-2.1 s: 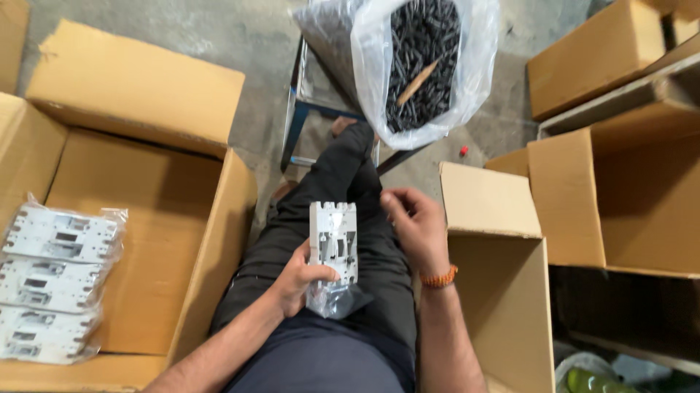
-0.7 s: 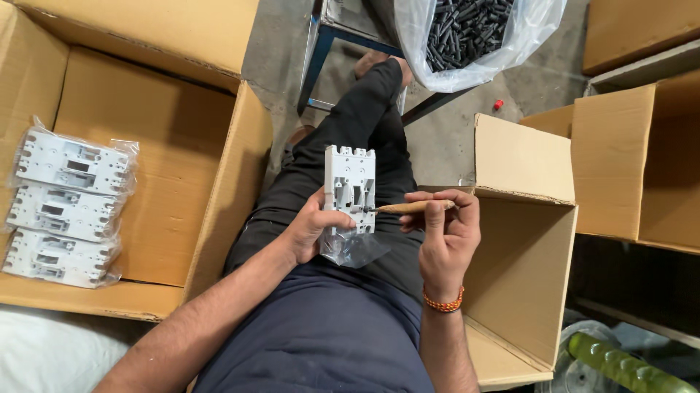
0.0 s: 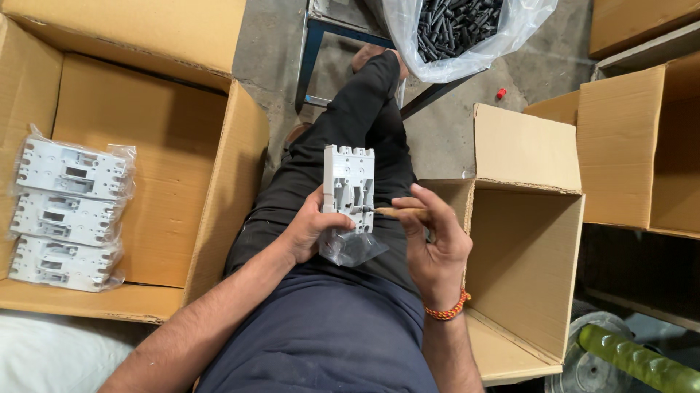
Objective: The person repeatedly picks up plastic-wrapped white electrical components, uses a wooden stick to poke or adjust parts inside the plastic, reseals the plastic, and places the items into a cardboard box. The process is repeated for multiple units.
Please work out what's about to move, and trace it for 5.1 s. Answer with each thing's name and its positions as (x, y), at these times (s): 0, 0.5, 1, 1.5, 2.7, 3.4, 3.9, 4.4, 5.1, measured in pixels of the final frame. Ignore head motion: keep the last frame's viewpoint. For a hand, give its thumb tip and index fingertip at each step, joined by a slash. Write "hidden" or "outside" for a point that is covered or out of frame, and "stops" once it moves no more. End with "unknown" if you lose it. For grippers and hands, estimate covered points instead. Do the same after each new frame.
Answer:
white circuit breaker housing: (349, 188) (350, 188) (345, 186) (345, 187) (423, 227) (382, 244) (393, 238) (388, 246) (375, 248)
clear plastic pouch: (351, 248) (350, 248) (350, 246) (350, 248) (337, 227) (343, 207) (350, 197) (351, 205) (336, 181)
pointed wooden tool: (402, 212) (401, 211) (406, 210) (442, 133) outside stops
left hand: (349, 223)/(355, 188) (348, 224)/(354, 190) (348, 221)/(352, 190) (343, 223)/(354, 187) (322, 208)/(326, 140) (302, 179)/(307, 156) (305, 189)/(298, 165) (371, 220)/(342, 148) (305, 184)/(299, 178)
right hand: (404, 212)/(415, 190) (406, 211)/(410, 194) (407, 206)/(417, 205) (457, 145)/(466, 151) (435, 245)/(445, 215) (392, 261)/(390, 214) (397, 251)/(406, 229) (359, 271)/(360, 260) (360, 250)/(379, 207)

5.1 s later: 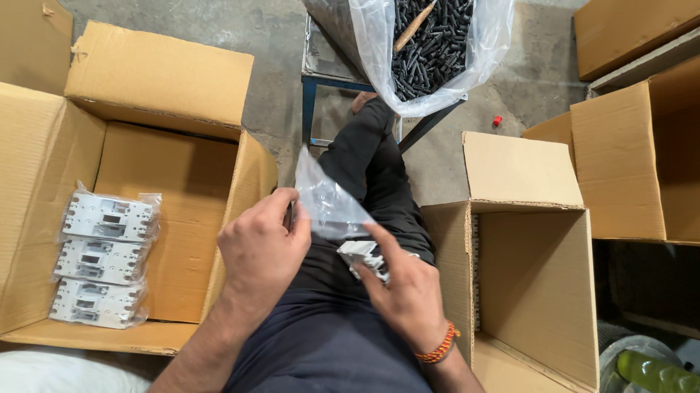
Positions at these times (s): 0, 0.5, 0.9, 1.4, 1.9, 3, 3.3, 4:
white circuit breaker housing: (369, 260) (410, 245) (356, 243) (375, 238) (379, 239) (387, 258) (497, 238) (439, 255)
clear plastic pouch: (328, 202) (319, 202) (295, 165) (318, 180) (396, 239) (387, 262) (497, 238) (439, 255)
left hand: (300, 206)/(295, 201) (310, 191)/(305, 186) (317, 194)/(314, 191) (361, 219)/(357, 216) (374, 229)/(373, 231) (381, 278)/(386, 259) (369, 246)/(369, 229) (341, 212)/(335, 212)
right hand: (356, 264)/(369, 222) (439, 258)/(455, 230) (375, 277)/(379, 248) (391, 273)/(396, 240) (434, 253)/(464, 227) (413, 277)/(416, 249) (528, 266)/(533, 250) (446, 255)/(448, 259)

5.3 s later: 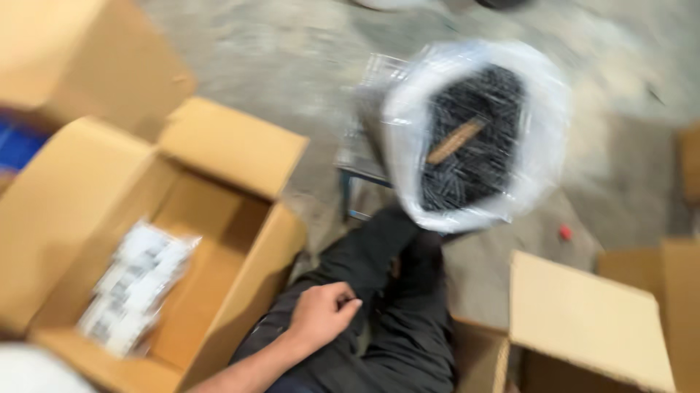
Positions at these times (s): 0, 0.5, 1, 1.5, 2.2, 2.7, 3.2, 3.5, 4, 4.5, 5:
white circuit breaker housing: (153, 253) (153, 253) (162, 268) (282, 299) (377, 312) (334, 300) (326, 308) (338, 318) (358, 325) (378, 312) (337, 307)
clear plastic pouch: (156, 252) (156, 252) (166, 267) (284, 293) (381, 301) (356, 296) (343, 309) (357, 319) (369, 326) (337, 280) (340, 265)
left hand: (358, 303)/(350, 303) (205, 270)/(203, 266) (150, 295)/(155, 268) (233, 339)/(247, 293) (270, 297)/(262, 278) (298, 303)/(311, 290) (294, 301)/(304, 295) (292, 297)/(311, 302) (290, 298)/(311, 313) (284, 288)/(287, 272) (302, 311)/(326, 295)
right hand: (449, 286)/(455, 284) (399, 284)/(402, 282) (365, 305)/(368, 305) (337, 342)/(331, 307) (363, 354)/(380, 311) (375, 352)/(390, 318) outside/(371, 392) (387, 357)/(375, 337) (363, 367)/(367, 344) (393, 333)/(378, 321) (321, 359)/(323, 334)

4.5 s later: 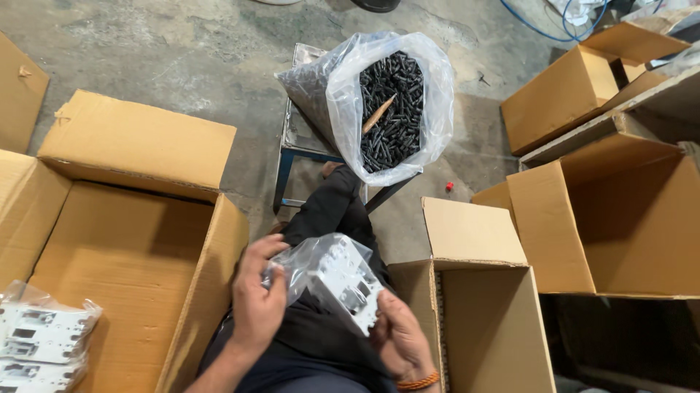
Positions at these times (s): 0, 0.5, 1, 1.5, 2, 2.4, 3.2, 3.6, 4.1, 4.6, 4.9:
pointed wooden tool: (378, 114) (378, 114) (378, 114) (378, 114) (378, 114) (378, 114) (378, 114) (373, 114) (394, 244) (355, 279) (352, 282)
white circuit breaker housing: (348, 288) (298, 288) (297, 288) (292, 286) (294, 280) (299, 279) (294, 284) (291, 286) (292, 272) stops
clear plastic pouch: (303, 266) (294, 248) (304, 251) (299, 250) (301, 248) (304, 248) (301, 249) (297, 252) (297, 241) stops
small black pin: hidden hidden hidden (386, 152) (338, 285) (324, 294) hidden hidden hidden hidden hidden
left hand: (281, 264)/(281, 249) (302, 283)/(317, 268) (304, 279)/(324, 271) (300, 276)/(320, 268) (307, 275)/(320, 265) (311, 275)/(318, 262) (307, 277)/(316, 266) (305, 280)/(316, 270) (307, 267)/(318, 256) stops
right hand: (383, 290)/(366, 284) (326, 323)/(319, 304) (374, 150)/(383, 143) (396, 148)/(396, 148) (353, 280)/(349, 278) (332, 286)/(335, 286) (377, 179)/(375, 183) (371, 133)/(380, 136) (412, 237)/(411, 230) (363, 275)/(365, 265) (358, 281)/(360, 273)

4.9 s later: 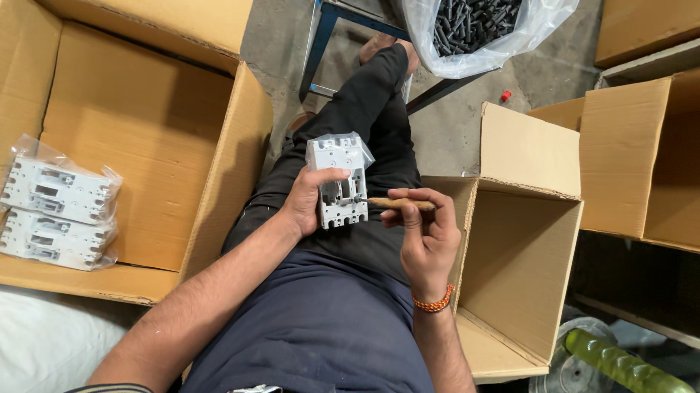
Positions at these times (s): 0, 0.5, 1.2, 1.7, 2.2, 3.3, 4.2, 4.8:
pointed wooden tool: (400, 203) (389, 211) (399, 208) (473, 83) outside stops
white circuit breaker housing: (339, 182) (341, 184) (341, 183) (340, 185) (342, 182) (381, 191) (393, 190) (427, 225)
clear plastic pouch: (349, 147) (348, 150) (351, 149) (353, 148) (350, 137) (373, 151) (361, 161) (442, 228)
left hand: (344, 172)/(353, 162) (346, 174)/(353, 164) (345, 177)/(350, 164) (345, 175)/(358, 164) (337, 159)/(353, 155) (352, 171)/(348, 144) (411, 214)/(418, 198) (430, 214)/(431, 213)
right hand: (407, 204)/(410, 194) (393, 220)/(394, 188) (399, 204)/(408, 200) (480, 96)/(486, 107) (388, 207)/(385, 186) (378, 237)/(395, 218) (406, 229)/(416, 210) (466, 268)/(477, 207)

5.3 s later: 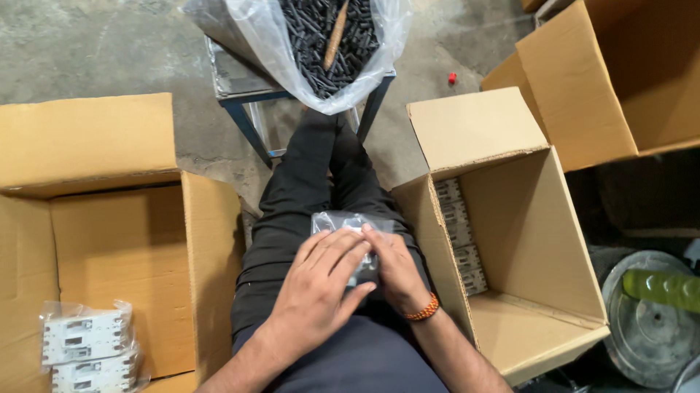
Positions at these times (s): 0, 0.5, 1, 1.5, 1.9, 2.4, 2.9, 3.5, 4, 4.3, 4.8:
white circuit breaker housing: (352, 247) (339, 268) (484, 227) (433, 261) (417, 247) hidden hidden hidden hidden hidden hidden
clear plastic pouch: (352, 240) (339, 268) (484, 227) (433, 261) (417, 247) hidden hidden hidden hidden hidden hidden
left hand: (368, 285)/(361, 244) (338, 256)/(334, 249) (424, 259)/(429, 245) (351, 230)/(345, 216) (323, 228)/(318, 225) (408, 230)/(425, 242) (340, 62)/(357, 68) (293, 69)/(308, 74) (293, 64)/(306, 72) (323, 98)/(334, 108) (159, 269)/(138, 264)
right hand: (368, 230)/(353, 237) (355, 266)/(349, 249) (510, 213)/(496, 208) (439, 251)/(438, 257) (416, 252)/(419, 259) (446, 192)/(454, 192) (327, 238)/(322, 239) (319, 235)/(314, 238) (319, 233)/(314, 236) stops

